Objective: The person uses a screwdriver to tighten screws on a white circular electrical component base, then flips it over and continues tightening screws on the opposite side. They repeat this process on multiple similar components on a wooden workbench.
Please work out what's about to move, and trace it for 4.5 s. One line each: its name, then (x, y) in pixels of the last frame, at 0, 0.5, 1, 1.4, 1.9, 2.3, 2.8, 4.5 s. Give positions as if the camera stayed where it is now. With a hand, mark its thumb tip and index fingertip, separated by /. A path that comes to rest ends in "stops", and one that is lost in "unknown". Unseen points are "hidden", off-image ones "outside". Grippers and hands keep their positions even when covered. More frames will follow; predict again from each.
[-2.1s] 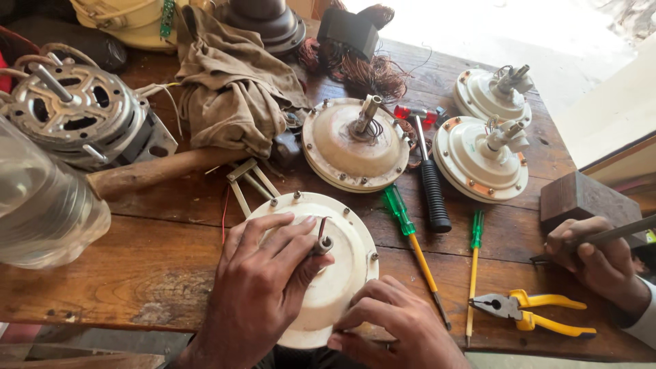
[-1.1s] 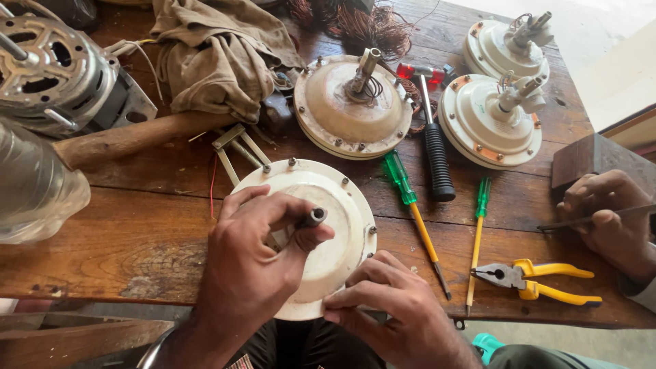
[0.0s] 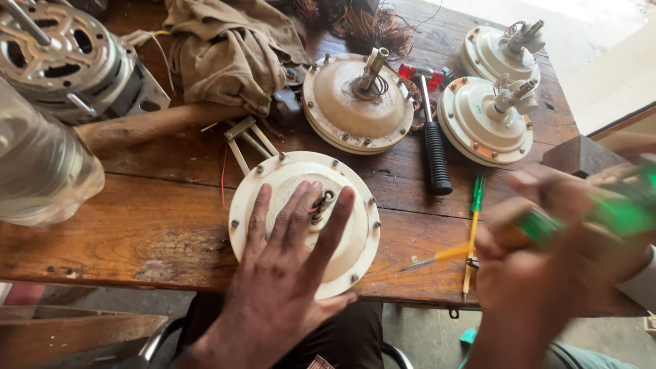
white round fan motor housing with red wire: (304, 225) (302, 224) (303, 224) (305, 228) (305, 232) (305, 229) (305, 230) (194, 215)
large screwdriver with green handle and yellow shaft: (518, 234) (515, 290) (477, 264) (481, 265) (477, 266) (480, 275) (483, 269) (475, 282)
left hand: (359, 307)/(340, 195) (379, 277)/(345, 193) (379, 278)/(351, 196) (377, 279)/(355, 197) (377, 280)/(353, 198) (375, 278)/(353, 199) (373, 277)/(352, 197) (224, 234)/(237, 209)
right hand: (562, 221)/(535, 200) (631, 198)/(589, 205) (514, 251)/(524, 248) (563, 263)/(582, 207) (537, 254)/(564, 192) (536, 238)/(560, 188) (520, 246)/(548, 193) (580, 244)/(555, 228)

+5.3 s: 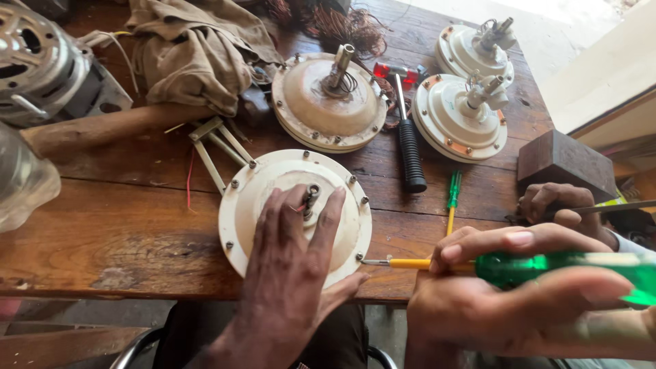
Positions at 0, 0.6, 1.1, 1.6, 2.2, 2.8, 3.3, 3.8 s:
white round fan motor housing with red wire: (295, 220) (296, 221) (297, 222) (297, 222) (296, 222) (293, 200) stops
large screwdriver with green handle and yellow shaft: (494, 268) (480, 255) (469, 257) (473, 248) (462, 237) (434, 193) (432, 171) (428, 194)
left hand: (362, 276)/(336, 187) (364, 272)/(342, 207) (365, 268)/(343, 207) (364, 271)/(343, 208) (364, 274)/(340, 205) (353, 261)/(332, 190) stops
right hand: (652, 224)/(541, 191) (624, 283)/(526, 256) (639, 264)/(511, 221) (599, 262)/(505, 226) (554, 248)/(511, 202) (510, 166)/(558, 150) (470, 143)/(497, 122) (485, 188)/(496, 160)

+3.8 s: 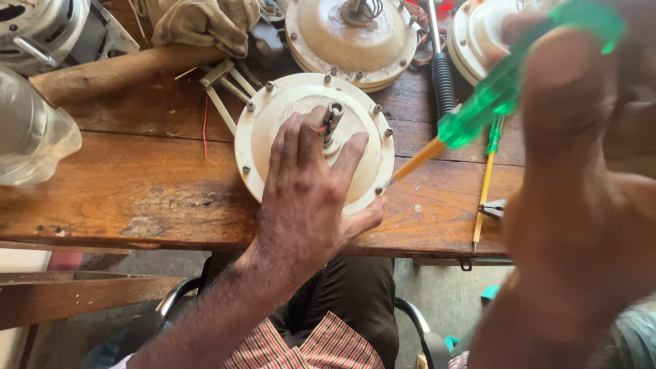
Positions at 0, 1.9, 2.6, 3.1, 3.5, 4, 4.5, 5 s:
large screwdriver with green handle and yellow shaft: (466, 123) hidden (502, 191) (498, 189) (490, 169) (488, 170) (475, 146) (473, 104)
left hand: (380, 207)/(356, 134) (379, 204)/(354, 132) (387, 203)/(357, 131) (383, 197)/(355, 132) (385, 198)/(355, 133) (386, 203)/(359, 135) (374, 222)/(363, 141) (377, 214)/(359, 139)

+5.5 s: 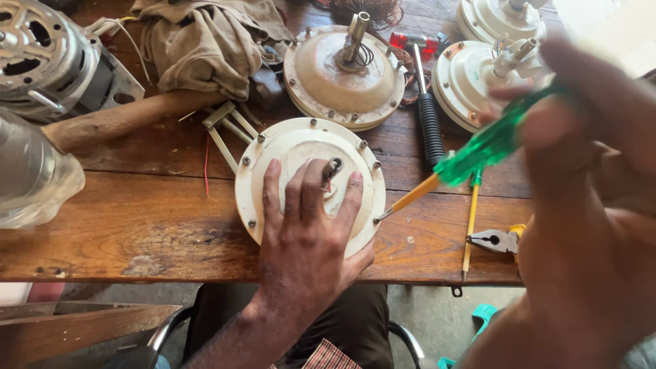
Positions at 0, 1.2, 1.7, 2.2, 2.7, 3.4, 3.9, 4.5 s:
white round fan motor housing with red wire: (310, 191) (304, 198) (301, 197) (300, 197) (301, 203) (299, 203) (297, 205) (300, 200)
large screwdriver with green handle and yellow shaft: (463, 163) (505, 269) (471, 255) (421, 231) (433, 296) (473, 277) (439, 294) (373, 289)
left hand: (374, 251)/(353, 180) (353, 272)/(339, 192) (365, 261)/(339, 190) (359, 264)/(338, 188) (359, 269)/(339, 189) (363, 260)/(335, 189) (339, 244)/(315, 184) (341, 180)/(304, 125)
right hand: (532, 89)/(554, 43) (595, 273)/(524, 244) (621, 214)/(471, 202) (517, 249)/(503, 185) (464, 273)/(516, 203) (640, 332)/(539, 230) (600, 307)/(473, 271) unknown

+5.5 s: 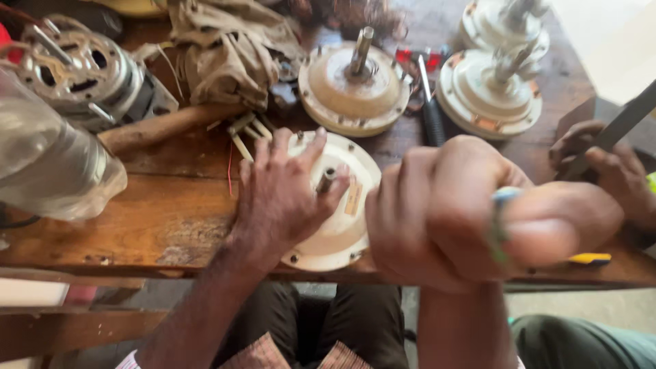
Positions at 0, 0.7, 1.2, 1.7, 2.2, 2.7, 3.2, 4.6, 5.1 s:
large screwdriver with green handle and yellow shaft: (492, 228) (415, 240) (377, 214) (396, 209) (405, 207) (397, 220) (382, 245) hidden (411, 257)
left hand: (351, 176)/(314, 132) (352, 182)/(310, 131) (349, 178)/(304, 132) (343, 174)/(307, 132) (337, 183)/(303, 128) (341, 176)/(303, 135) (342, 175)/(304, 132) (324, 175)/(291, 134) (337, 177)/(301, 135)
right hand: (510, 185)/(467, 246) (526, 134)/(443, 188) (462, 185)/(425, 244) (580, 143)/(554, 132) (558, 150)/(525, 149) (535, 207)/(481, 264) (494, 117)/(433, 165) (483, 284)/(448, 166) (546, 237)/(504, 197)

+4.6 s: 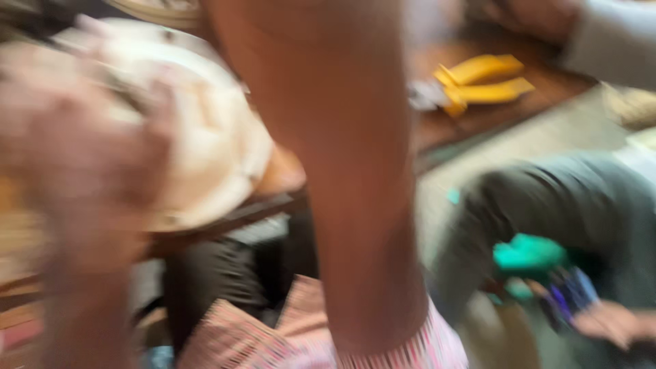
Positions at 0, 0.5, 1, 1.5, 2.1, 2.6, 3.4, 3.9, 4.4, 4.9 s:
white round fan motor housing with red wire: (164, 123) (169, 126) (162, 129) (170, 128) (166, 130) (173, 127) (179, 125) stops
large screwdriver with green handle and yellow shaft: hidden (229, 130) (178, 68) hidden (308, 6) (142, 80) (212, 87) (271, 86) (269, 80) (217, 119)
left hand: (160, 82)/(84, 33) (179, 78)/(97, 28) (181, 81)/(112, 40) (185, 83)/(109, 33) (181, 74)/(111, 32) (188, 76)/(112, 40) (199, 77)/(120, 31) (194, 77)/(121, 35) (193, 77)/(119, 34) (207, 81)/(120, 30)
right hand: (338, 124)/outside outside unknown

